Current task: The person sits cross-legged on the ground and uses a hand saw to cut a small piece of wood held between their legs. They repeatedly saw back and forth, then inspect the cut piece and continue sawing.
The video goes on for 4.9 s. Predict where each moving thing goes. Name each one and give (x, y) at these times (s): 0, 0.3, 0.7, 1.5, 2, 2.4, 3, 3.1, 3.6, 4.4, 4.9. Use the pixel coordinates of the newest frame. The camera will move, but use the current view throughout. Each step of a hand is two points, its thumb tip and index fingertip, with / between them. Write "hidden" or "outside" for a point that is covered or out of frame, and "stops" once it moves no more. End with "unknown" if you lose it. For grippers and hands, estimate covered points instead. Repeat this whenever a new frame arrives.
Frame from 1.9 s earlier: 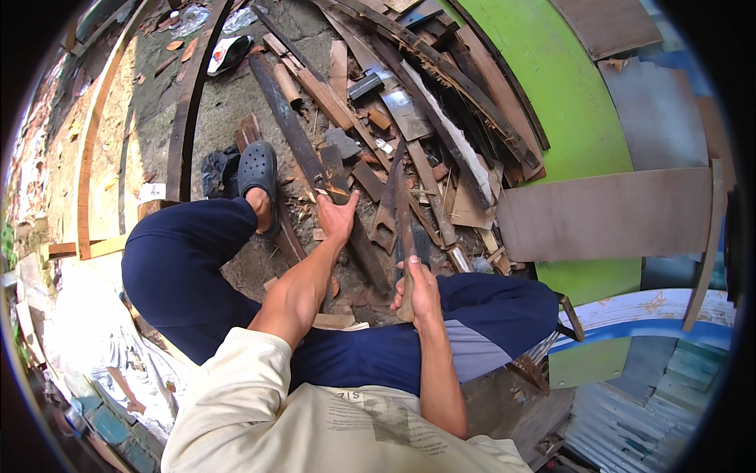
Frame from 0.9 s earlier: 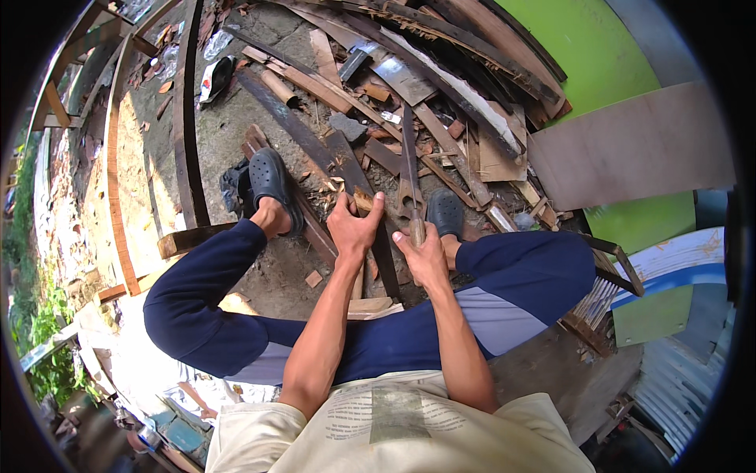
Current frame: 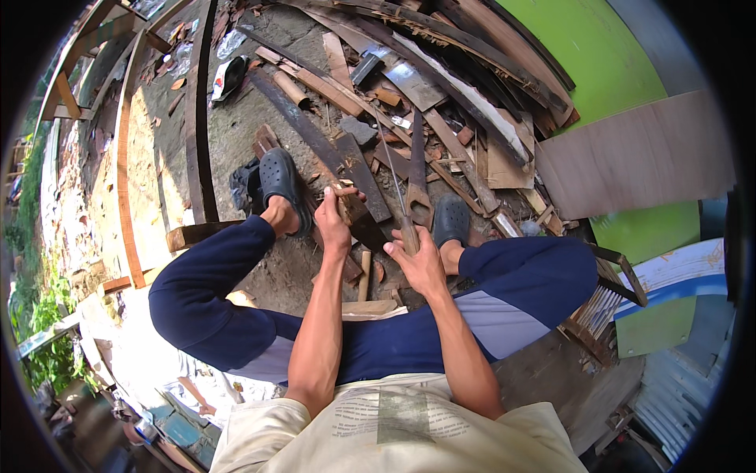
rusty machete with wooden handle: (398, 195) (385, 170) (378, 178) (388, 158) (369, 203) (386, 155) (365, 205) (364, 200) (367, 213) (378, 197) (425, 150)
dark wooden beam with a rough cut end: (361, 221) (366, 221) (369, 223) (370, 219) (367, 222) (367, 220) (364, 218) (363, 219) (359, 218) (372, 209) (373, 205)
left hand: (325, 188)/(353, 190) (322, 190)/(360, 192) (323, 187)/(367, 190) (328, 188)/(369, 189) (327, 189)/(362, 185) (325, 187)/(364, 187) (324, 184)/(362, 180) (325, 186)/(359, 182) (317, 185)/(354, 179) (335, 173)/(372, 175) (330, 174)/(365, 171)
right hand: (386, 244)/(403, 230) (389, 250)/(397, 238) (385, 258)/(392, 256) (386, 259)/(397, 262) (372, 254)/(375, 263) (376, 253)/(383, 255) (372, 245)/(377, 259) (361, 251)/(369, 262) (372, 260)/(375, 256) (377, 254)/(382, 261) (383, 242)/(389, 251)

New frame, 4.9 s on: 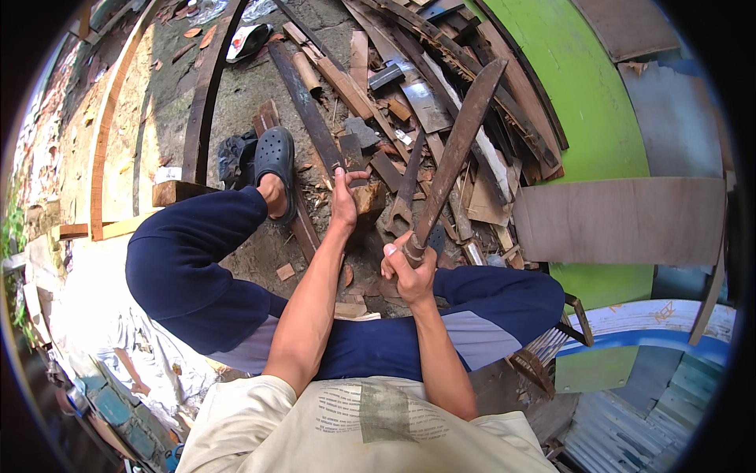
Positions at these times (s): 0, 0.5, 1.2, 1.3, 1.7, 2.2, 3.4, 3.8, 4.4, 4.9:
rusty machete with wooden handle: (448, 171) (378, 200) (368, 197) (368, 198) (364, 196) (350, 195) (353, 205) (357, 203) (397, 186) (398, 180)
dark wooden beam with a rough cut end: (367, 209) (357, 207) (352, 208) (352, 209) (347, 203) (339, 206) (338, 207) (344, 208) (350, 201) (351, 200)
left hand: (335, 167)/(367, 174) (326, 166)/(360, 172) (321, 165)/(353, 170) (321, 165)/(354, 171) (317, 162)/(348, 165) (301, 164)/(335, 164) stops
right hand: (387, 246)/(389, 257) (369, 250)/(373, 263) (358, 250)/(359, 260) (359, 243)/(363, 252) (352, 229)/(353, 245) (354, 242)/(361, 243) (349, 250)/(350, 262) (359, 246)/(364, 253) (374, 238)/(374, 247) (375, 240)/(376, 256)

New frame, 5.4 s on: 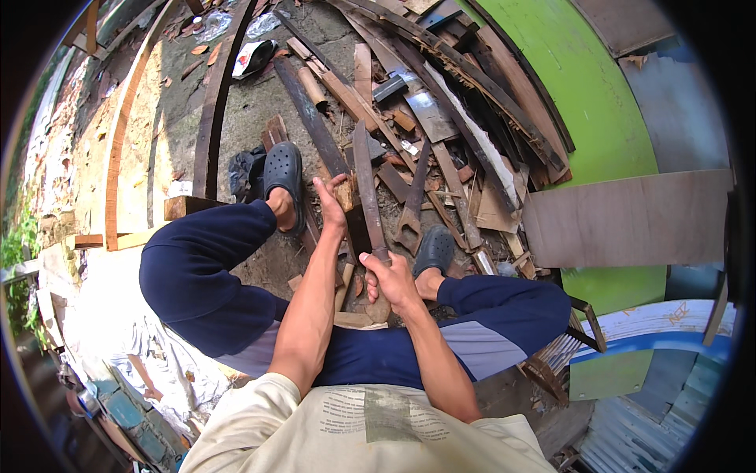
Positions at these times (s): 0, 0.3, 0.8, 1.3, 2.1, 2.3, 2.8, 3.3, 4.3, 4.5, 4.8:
rusty machete with wooden handle: (371, 215) (360, 218) (380, 204) (386, 201) (361, 215) (368, 217) (357, 232) (372, 218) (370, 243) (380, 244) (405, 185)
left hand: (312, 178)/(346, 175) (312, 179)/(346, 177) (309, 178)/(343, 174) (309, 179)/(342, 174) (306, 180)/(340, 175) (309, 180)/(343, 176) (305, 180)/(339, 175) (297, 184)/(327, 177) (320, 184)/(353, 181) (322, 183)/(353, 180) (332, 178)/(361, 183)
right hand: (363, 253)/(371, 269) (361, 262)/(367, 269) (368, 251)/(371, 262) (370, 251)/(372, 263) (357, 269)/(360, 276) (361, 263)/(366, 271) (352, 278)/(357, 287) (367, 273)/(370, 277) (370, 285)/(376, 296) (380, 290)/(390, 297) (389, 241)/(405, 236)

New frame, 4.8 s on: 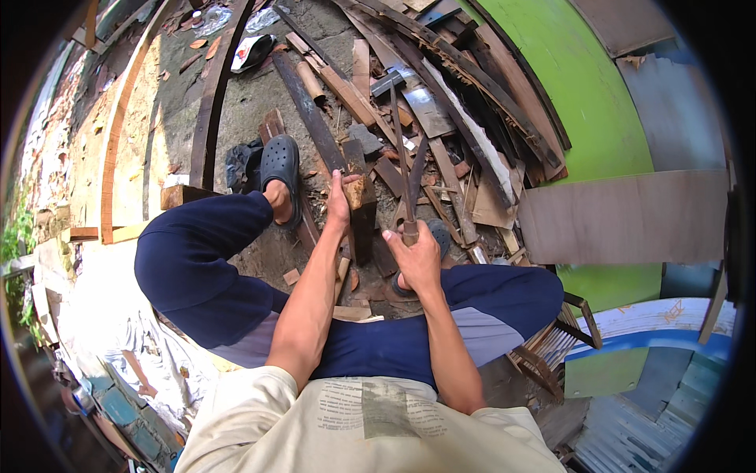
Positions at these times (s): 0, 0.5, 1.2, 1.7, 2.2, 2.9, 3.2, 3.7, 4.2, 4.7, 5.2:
dark wooden beam with a rough cut end: (360, 214) (376, 218) (381, 219) (379, 218) (379, 218) (379, 220) (382, 217) (383, 216) (382, 215) (384, 213) (369, 224)
left hand: (331, 171)/(360, 177) (360, 181)/(364, 182) (375, 199)/(376, 190) (373, 199)/(370, 191) (375, 197)/(371, 191) (374, 200)/(369, 192) (373, 200)/(370, 186) (378, 205)/(372, 190) (379, 203)/(368, 198) (376, 196)/(369, 193) (368, 192)/(366, 182)
right hand: (388, 233)/(403, 229) (382, 213)/(395, 207) (380, 213)/(391, 208) (379, 214)/(391, 209) (380, 213)/(390, 209) (382, 216)/(392, 213) (380, 212)/(392, 210) (381, 213)/(393, 211) (379, 214)/(391, 212) (381, 211)/(396, 209) (373, 217)/(383, 211)

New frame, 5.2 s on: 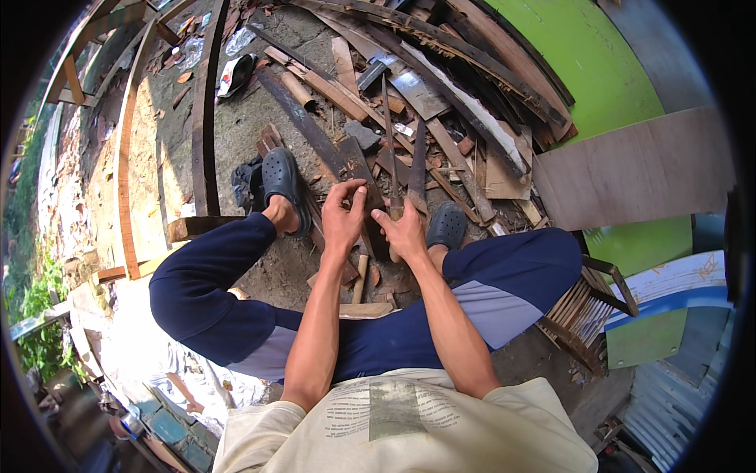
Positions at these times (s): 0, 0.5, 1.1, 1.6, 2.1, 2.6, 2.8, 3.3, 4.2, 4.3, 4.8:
rusty machete with wooden handle: (392, 166) (389, 165) (392, 165) (403, 163) (386, 147) (368, 192) (368, 175) (392, 183) (367, 186) stops
dark wooden beam with a rough cut end: (370, 221) (369, 219) (369, 218) (376, 218) (368, 210) (353, 207) (359, 205) (365, 208) (362, 209) (360, 211) (359, 204)
left hand: (363, 190)/(360, 180) (349, 185)/(349, 185) (345, 181)/(347, 185) (368, 196)/(366, 186) (350, 192)/(350, 183) (341, 186)/(341, 179) (345, 185)/(344, 177) (351, 183)/(349, 176) (346, 181)/(346, 175) (346, 182)/(346, 175) (351, 186)/(352, 177)
right hand: (374, 213)/(385, 204) (373, 214)/(386, 206) (374, 212)/(388, 206) (376, 206)/(392, 201) (370, 173)/(381, 185) (367, 231)/(378, 230) (376, 219)/(385, 214) (383, 216)/(389, 229) (372, 218)/(378, 222) (370, 222)/(378, 228) (359, 220)/(365, 231)

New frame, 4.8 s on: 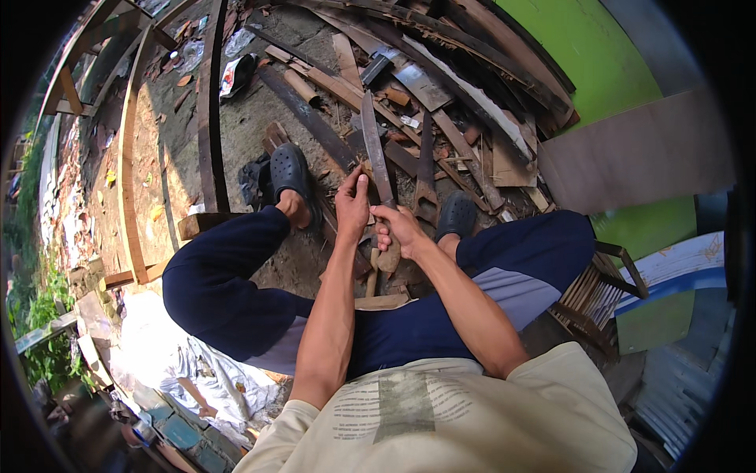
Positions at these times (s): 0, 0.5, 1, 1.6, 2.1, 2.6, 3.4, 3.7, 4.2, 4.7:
rusty machete with wooden handle: (379, 175) (401, 161) (439, 137) (417, 135) (456, 136) (434, 133) (450, 140) (428, 140) (425, 137) (399, 180)
dark wooden beam with a rough cut end: (371, 195) (384, 191) (406, 205) (415, 206) (406, 216) (399, 209) (401, 209) (396, 209) (387, 211) (375, 212)
left hand: (362, 178)/(362, 169) (358, 165)/(370, 165) (396, 175)/(402, 183) (410, 176)/(413, 179) (410, 183)/(411, 174) (413, 193)/(401, 177) (413, 186)/(411, 178) (385, 172)/(395, 176) (399, 203)/(381, 185) (353, 170)/(368, 190)
right hand: (373, 211)/(379, 221) (397, 204)/(403, 214) (417, 192)/(426, 182) (427, 183)/(432, 175) (432, 186)/(439, 172) (419, 187)/(425, 177) (426, 189)/(430, 184) (412, 190)/(416, 185) (408, 189)/(413, 186) (406, 212)/(418, 212)

